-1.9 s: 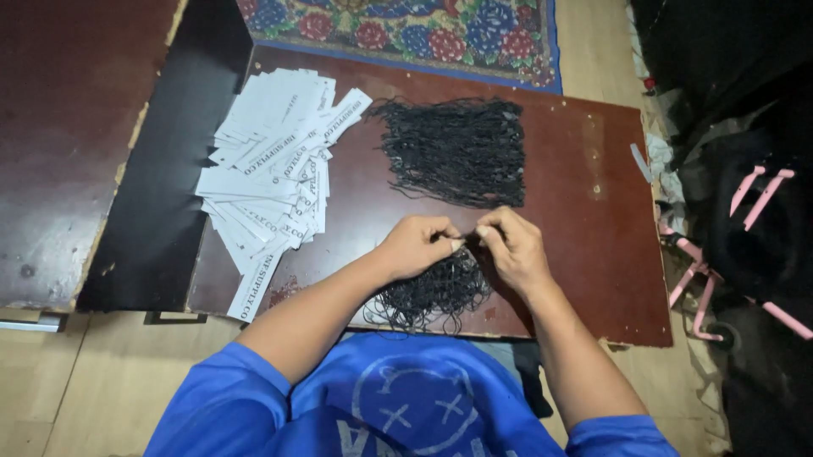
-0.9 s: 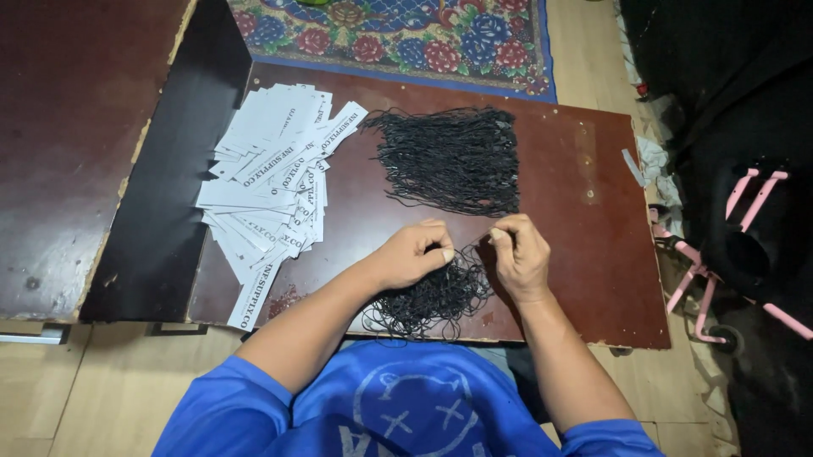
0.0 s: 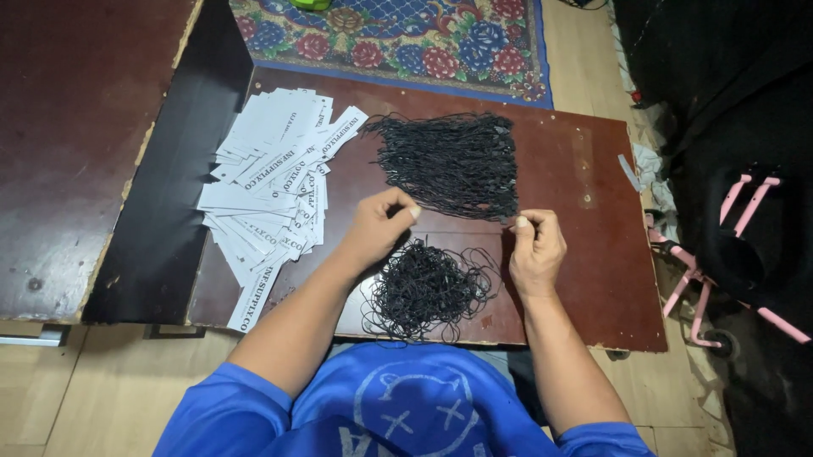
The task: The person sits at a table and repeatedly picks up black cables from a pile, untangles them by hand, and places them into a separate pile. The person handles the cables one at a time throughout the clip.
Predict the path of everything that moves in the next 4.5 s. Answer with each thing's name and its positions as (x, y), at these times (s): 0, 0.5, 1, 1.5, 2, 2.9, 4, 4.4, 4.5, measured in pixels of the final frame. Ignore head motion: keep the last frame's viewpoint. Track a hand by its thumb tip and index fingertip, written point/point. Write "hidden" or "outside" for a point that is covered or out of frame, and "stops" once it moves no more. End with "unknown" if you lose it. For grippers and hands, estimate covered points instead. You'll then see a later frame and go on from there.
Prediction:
thin black cable: (464, 220) (453, 223) (448, 228) (447, 228) (452, 218) hidden hidden hidden hidden
left hand: (419, 213)/(419, 215) (408, 222)/(400, 223) (392, 217)/(390, 217) (390, 229)/(393, 227) (394, 225)/(398, 218) (433, 248)/(432, 230) (424, 246)/(424, 236) (429, 230)/(429, 220) (454, 236)/(461, 220)
right hand: (525, 214)/(522, 215) (508, 229)/(507, 224) (506, 235)/(505, 229) (507, 247)/(499, 241) (513, 241)/(506, 228) (492, 245)/(481, 235) (464, 266)/(472, 265) (482, 258)/(481, 254) (483, 255)/(476, 246)

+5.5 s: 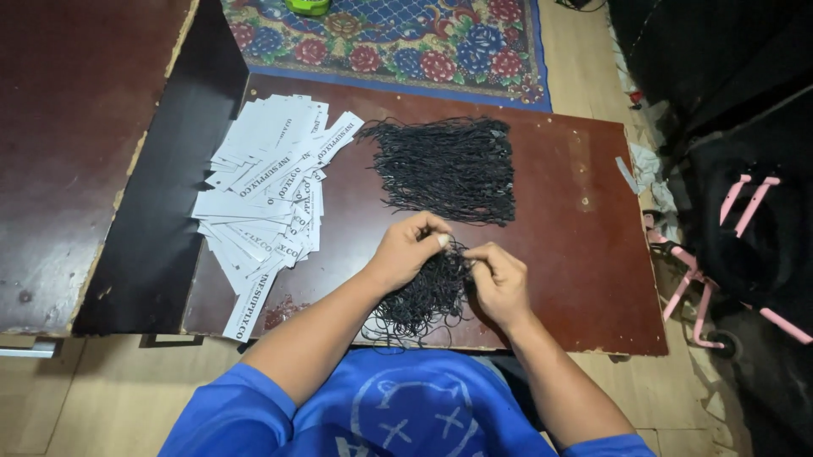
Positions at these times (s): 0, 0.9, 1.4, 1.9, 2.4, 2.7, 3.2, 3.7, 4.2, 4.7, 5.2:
thin black cable: (459, 250) (458, 248) (457, 254) (465, 253) (471, 254) (480, 236) (469, 240) (465, 239) (447, 226) stops
left hand: (444, 238)/(451, 229) (446, 245)/(452, 237) (460, 273)/(470, 233) (445, 253)/(441, 260) (473, 279)/(464, 270) (446, 247)/(447, 257) (432, 242)/(427, 250) (425, 240)/(421, 244) (393, 219)/(386, 218) (375, 214)/(370, 217) (386, 232)/(392, 231)
right hand: (476, 260)/(462, 256) (461, 265)/(472, 268) (466, 257)/(463, 254) (485, 256)/(486, 249) (480, 244)/(479, 237) (517, 233)/(513, 225) (511, 233)/(509, 226) (511, 231)/(510, 230) (506, 233)/(506, 232) (521, 236)/(514, 226) (513, 244)/(503, 241)

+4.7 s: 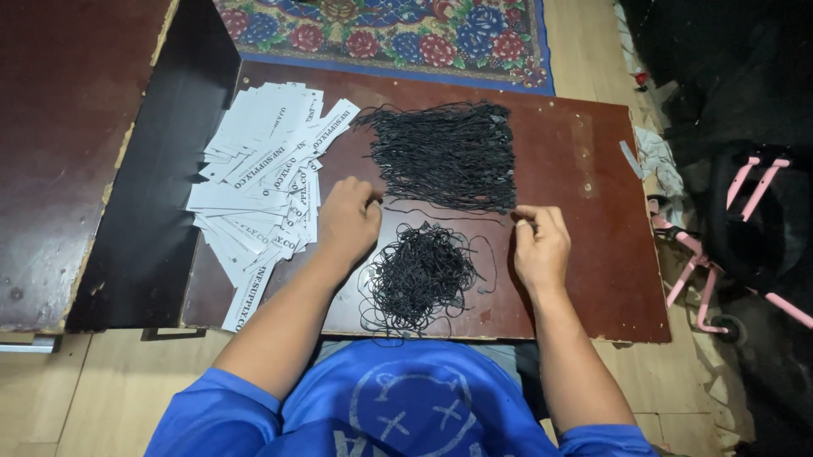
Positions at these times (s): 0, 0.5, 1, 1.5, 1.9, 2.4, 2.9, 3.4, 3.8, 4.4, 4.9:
thin black cable: hidden hidden hidden hidden hidden (457, 235) (484, 230) (451, 212) stops
left hand: (375, 203)/(369, 206) (386, 220)/(392, 219) (389, 216)/(395, 213) (394, 219)/(397, 212) (396, 217)/(399, 203) (454, 245)/(460, 232) (461, 244)/(464, 242) (397, 213)/(391, 211) (373, 209)/(376, 207) (382, 220)/(381, 222) (378, 215)/(384, 212)
right hand: (523, 222)/(516, 213) (516, 231)/(505, 228) (515, 230)/(505, 225) (513, 230)/(504, 223) (510, 228)/(504, 217) (461, 240)/(464, 235) (512, 219)/(509, 223) (505, 220)/(509, 222) (521, 222)/(513, 221) (511, 230)/(501, 225) (514, 229)/(505, 223)

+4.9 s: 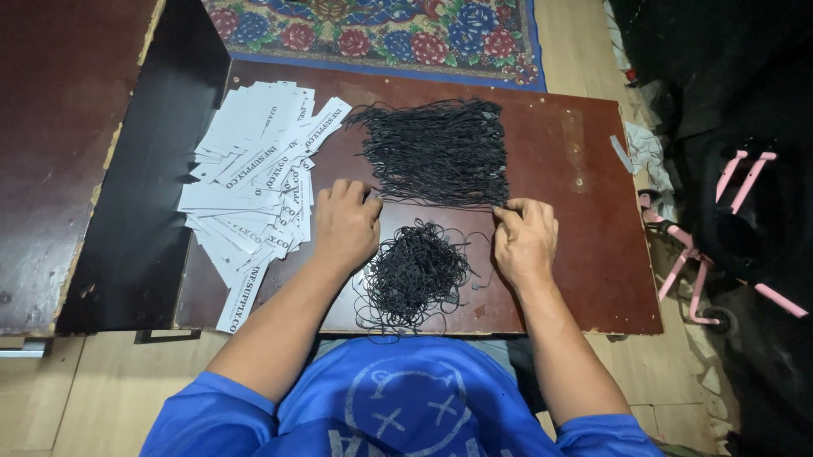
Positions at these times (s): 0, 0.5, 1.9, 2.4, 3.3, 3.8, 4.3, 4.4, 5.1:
thin black cable: hidden hidden (454, 233) (469, 238) (479, 232) (458, 237) (459, 209) (450, 209) (447, 213)
left hand: (371, 212)/(377, 210) (393, 218)/(392, 205) (428, 237)/(431, 211) (459, 244)/(462, 243) (419, 267)/(421, 263) (428, 256)/(429, 204) (413, 204)/(422, 206) (401, 204)/(404, 205) (399, 211)/(400, 211)
right hand: (506, 225)/(497, 218) (502, 223)/(494, 217) (471, 227)/(474, 230) (481, 229)/(480, 229) (540, 208)/(543, 204) (482, 229)/(481, 226) (506, 213)/(503, 208) (504, 214)/(502, 209) (501, 218)/(500, 212)

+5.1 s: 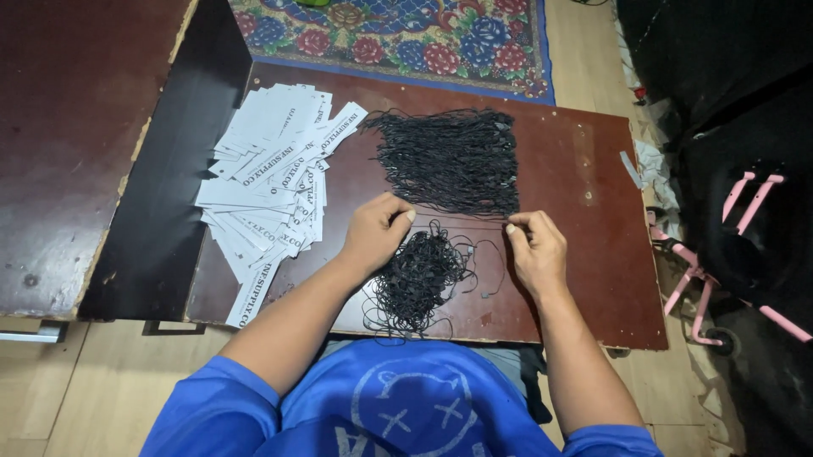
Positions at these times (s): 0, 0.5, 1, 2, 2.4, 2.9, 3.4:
left hand: (411, 215)/(412, 215) (402, 214)/(398, 213) (401, 216)/(394, 218) (395, 226)/(390, 230) (393, 221)/(391, 223) (392, 216)/(399, 208) (415, 219)/(411, 221)
right hand: (512, 226)/(511, 220) (511, 227)/(509, 222) (508, 228)/(509, 223) (518, 233)/(509, 235) (518, 233)/(510, 233) (517, 230)/(510, 224) (494, 234)/(489, 233)

